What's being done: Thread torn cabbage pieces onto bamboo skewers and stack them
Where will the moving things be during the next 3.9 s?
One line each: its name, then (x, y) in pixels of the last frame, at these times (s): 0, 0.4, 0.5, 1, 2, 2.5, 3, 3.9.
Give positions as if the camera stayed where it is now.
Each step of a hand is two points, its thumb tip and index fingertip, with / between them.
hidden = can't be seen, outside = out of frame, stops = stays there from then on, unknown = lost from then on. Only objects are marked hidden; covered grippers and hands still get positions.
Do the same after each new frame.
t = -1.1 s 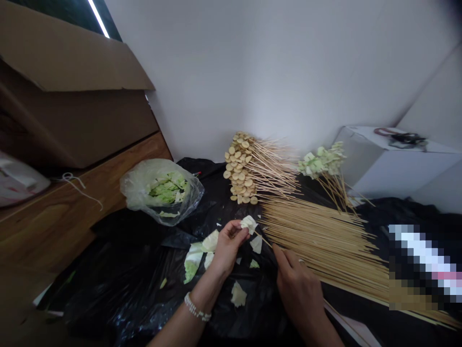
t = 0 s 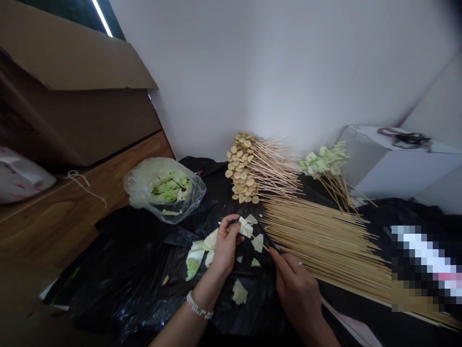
bamboo skewer: (265, 248) (267, 246) (268, 246) (269, 249) (267, 247) (268, 248) (267, 246) (288, 245)
folded pale cabbage piece: (246, 227) (249, 227) (248, 227) (249, 228) (248, 228) (248, 227) (249, 229) (272, 226)
left hand: (242, 222)/(239, 218) (244, 223)/(245, 218) (247, 224)/(245, 218) (247, 224)/(246, 219) (247, 225)/(246, 221) (245, 223)/(243, 222) (248, 225)/(244, 226) (259, 244)/(260, 243)
right hand: (282, 263)/(270, 250) (284, 261)/(273, 248) (284, 261)/(273, 248) (281, 260)/(271, 255) (276, 256)/(265, 252) (277, 257)/(270, 250) (276, 256)/(266, 252) (294, 252)/(287, 246)

